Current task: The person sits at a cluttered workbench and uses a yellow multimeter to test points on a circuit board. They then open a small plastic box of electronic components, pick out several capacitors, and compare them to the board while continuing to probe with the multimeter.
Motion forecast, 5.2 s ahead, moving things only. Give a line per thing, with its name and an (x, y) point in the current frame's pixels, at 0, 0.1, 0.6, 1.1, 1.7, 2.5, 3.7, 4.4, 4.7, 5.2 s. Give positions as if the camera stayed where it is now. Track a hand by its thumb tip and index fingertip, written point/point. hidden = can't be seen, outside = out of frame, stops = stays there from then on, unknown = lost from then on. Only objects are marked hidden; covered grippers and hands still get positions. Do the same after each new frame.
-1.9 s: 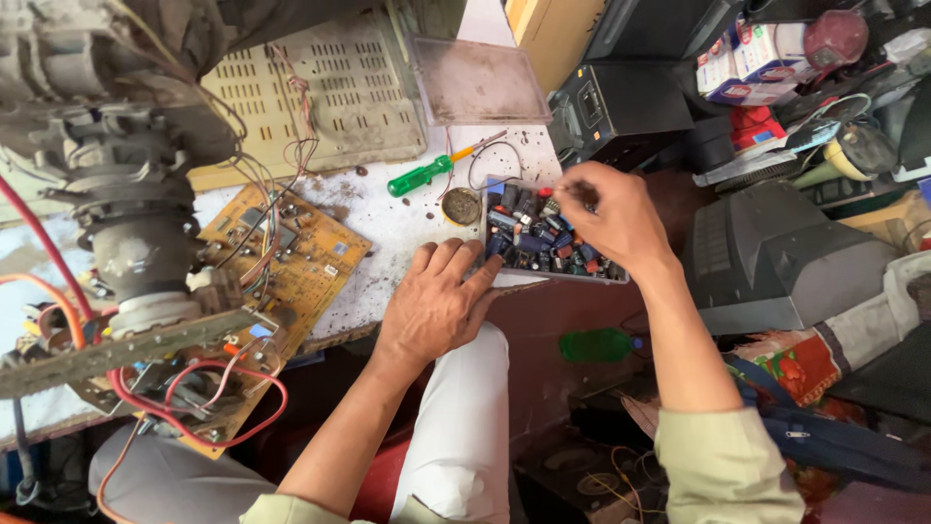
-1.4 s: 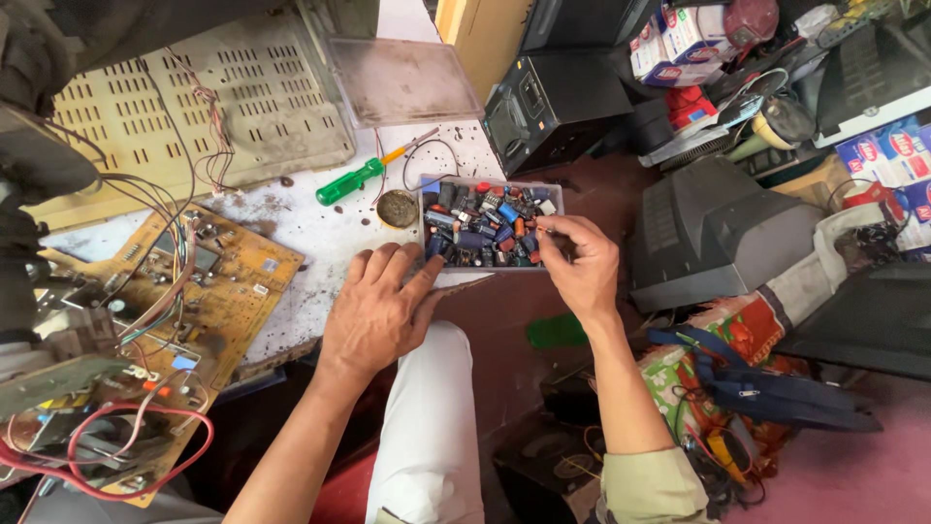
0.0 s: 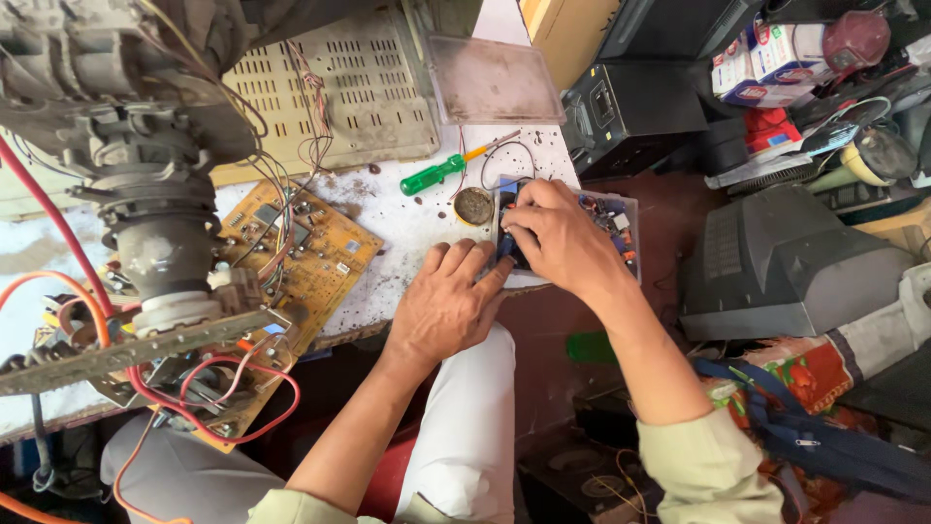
small black capacitor: hidden hidden hidden hidden hidden hidden hidden (552, 287) (514, 304) (501, 287)
small brown capacitor: hidden hidden hidden hidden (543, 210) (604, 242) hidden hidden hidden hidden
left hand: (500, 296)/(508, 259) (500, 297)/(506, 259) (497, 294)/(502, 258) (497, 294)/(502, 256) (498, 295)/(503, 257) (499, 297)/(505, 259) (494, 293)/(504, 259) (505, 304)/(513, 274) (488, 311)/(509, 294) (485, 289)/(487, 272)
right hand: (514, 231)/(510, 221) (520, 228)/(515, 223) (520, 224)/(506, 212) (518, 225)/(514, 216) (550, 216)/(548, 207) (610, 250)/(608, 239) (521, 241)/(515, 226) (557, 301)/(561, 295) (514, 314)/(516, 316) (509, 295)/(503, 284)

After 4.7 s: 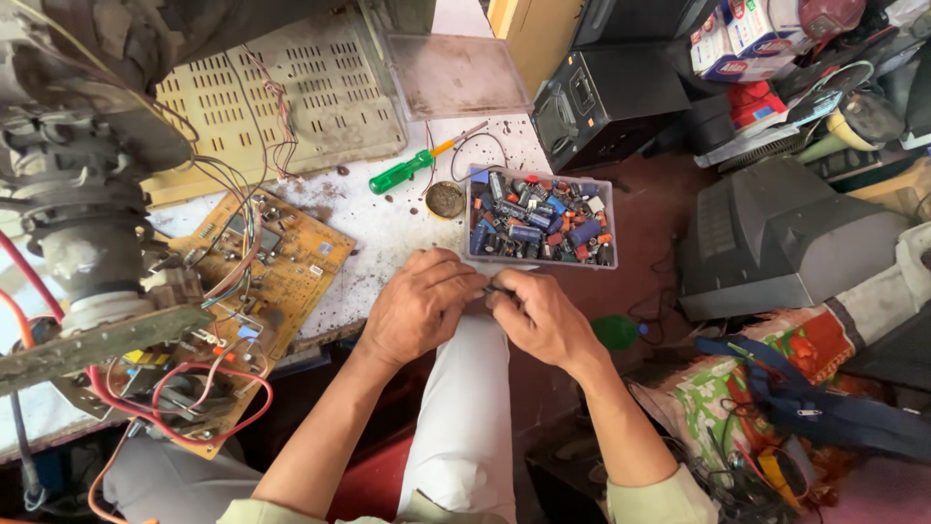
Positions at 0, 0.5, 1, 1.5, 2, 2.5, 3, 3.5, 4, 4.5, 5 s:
small black capacitor: (492, 288) (478, 272) (479, 270) (469, 274) (460, 262) hidden hidden hidden hidden hidden hidden
left hand: (465, 296)/(484, 278) (462, 275)/(463, 259) (462, 276)/(467, 260) (465, 281)/(466, 261) (459, 271)/(450, 257) (462, 257)/(482, 236) (463, 263)/(486, 239) (464, 268)/(484, 243) stops
right hand: (493, 298)/(496, 301) (486, 279)/(480, 269) (491, 273)/(485, 258) (480, 282)/(478, 267) (582, 244)/(580, 231) (509, 210)/(508, 188) (491, 201)/(495, 174) (523, 253)/(516, 247) (572, 228)/(578, 216) (575, 237)/(594, 206) (580, 237)/(593, 216)

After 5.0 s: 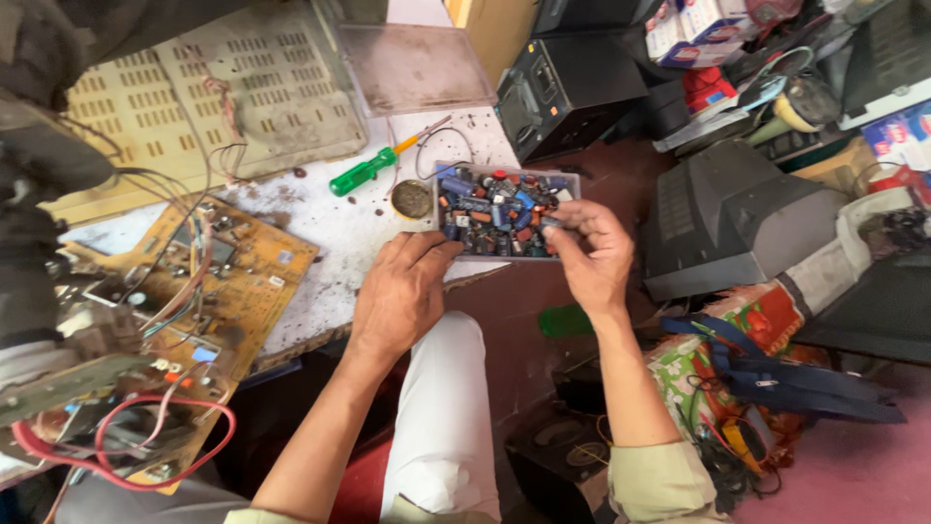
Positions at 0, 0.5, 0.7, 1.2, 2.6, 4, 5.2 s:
small orange capacitor: hidden hidden hidden (534, 201) (579, 201) hidden hidden
left hand: (434, 268)/(455, 245) (434, 270)/(456, 244) (436, 270)/(455, 244) (435, 271)/(455, 244) (444, 266)/(457, 244) (439, 277)/(456, 245) (442, 272)/(440, 274)
right hand: (550, 229)/(562, 207) (528, 209)/(526, 202) (491, 224)/(489, 217) (542, 193)/(543, 192) (584, 203)/(581, 182) (490, 261)/(478, 229) (493, 397)/(494, 385)

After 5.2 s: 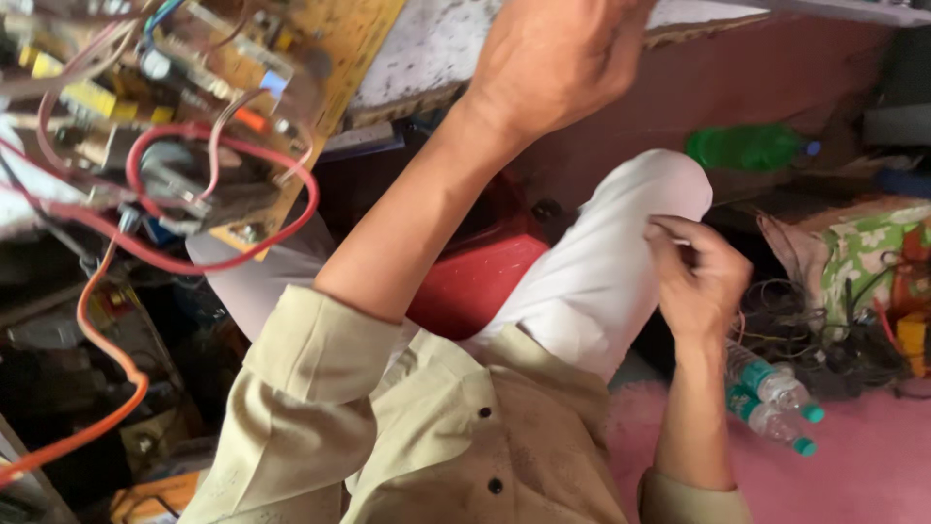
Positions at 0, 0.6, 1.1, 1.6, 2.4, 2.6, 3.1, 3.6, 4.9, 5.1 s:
left hand: outside/(644, 2) outside (504, 38)/(504, 42) (523, 200)/(540, 183) (450, 158)/(444, 161) (450, 153)/(444, 156) (476, 148)/(468, 146) (484, 141)/(477, 138) (635, 204)/(644, 188) (612, 226)/(617, 211)
right hand: (645, 221)/(651, 206) (532, 146)/(530, 141) (702, 114)/(697, 120) (549, 237)/(556, 232) (527, 258)/(526, 266) (522, 255)/(521, 263) (518, 250)/(517, 257) (515, 246)/(514, 253) (593, 222)/(582, 237) (600, 226)/(585, 236)

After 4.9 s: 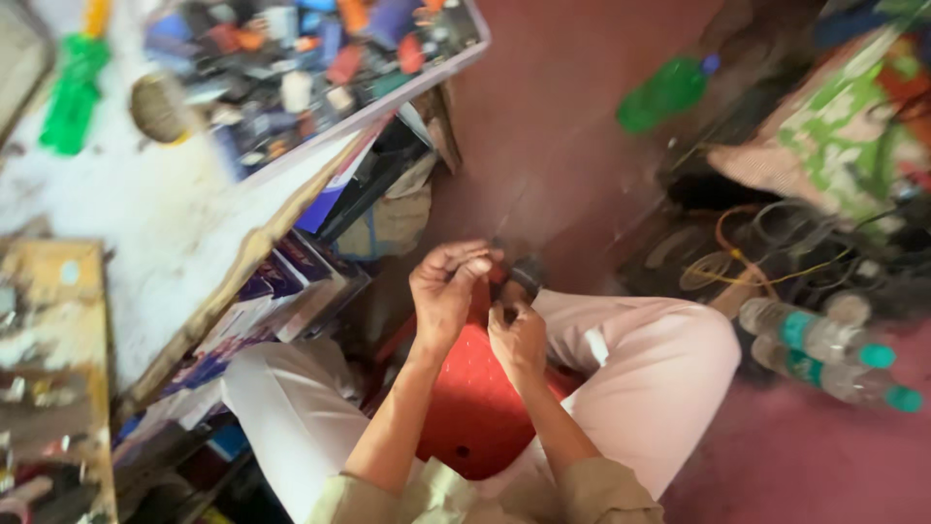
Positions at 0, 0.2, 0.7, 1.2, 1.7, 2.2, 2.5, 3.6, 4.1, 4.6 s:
small orange capacitor: hidden hidden hidden hidden hidden (287, 16) outside (316, 86) (317, 83) (314, 123)
left hand: (493, 246)/(492, 227) (466, 287)/(463, 270) (394, 298)/(394, 287) (375, 313)/(364, 308) (342, 343)/(333, 314) (352, 322)/(340, 297) (341, 314)/(338, 295) (311, 102)/(312, 79) (311, 104)/(313, 82) (328, 133)/(327, 107)
right hand: (486, 275)/(492, 291) (484, 280)/(483, 294) (459, 280)/(457, 266) (374, 1)/outside outside (296, 18)/(292, 3) outside (340, 93)/(323, 70) (340, 87)/(324, 65) (332, 130)/(311, 113)

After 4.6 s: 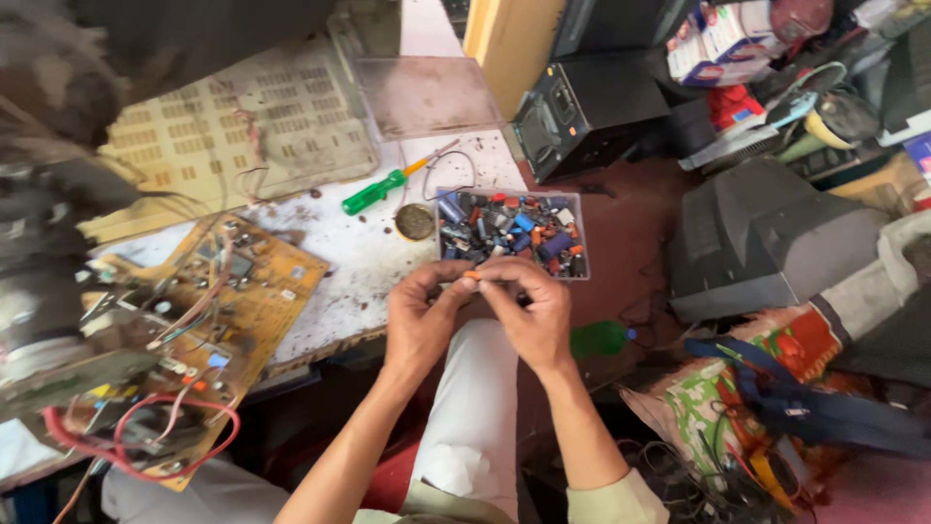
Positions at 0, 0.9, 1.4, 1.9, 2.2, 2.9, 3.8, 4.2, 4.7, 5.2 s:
small orange capacitor: (471, 275) (445, 268) stops
left hand: (471, 282)/(473, 269) (444, 275)/(442, 266) (445, 276)/(445, 267) stops
right hand: (485, 284)/(485, 273) (499, 255)/(489, 227) (557, 226)/(548, 213) (550, 218)/(536, 208) (532, 208)/(532, 198) (522, 212)/(518, 216) (522, 212)/(522, 202) (512, 203)/(513, 203) (511, 207)/(518, 213) (539, 207)/(540, 197)

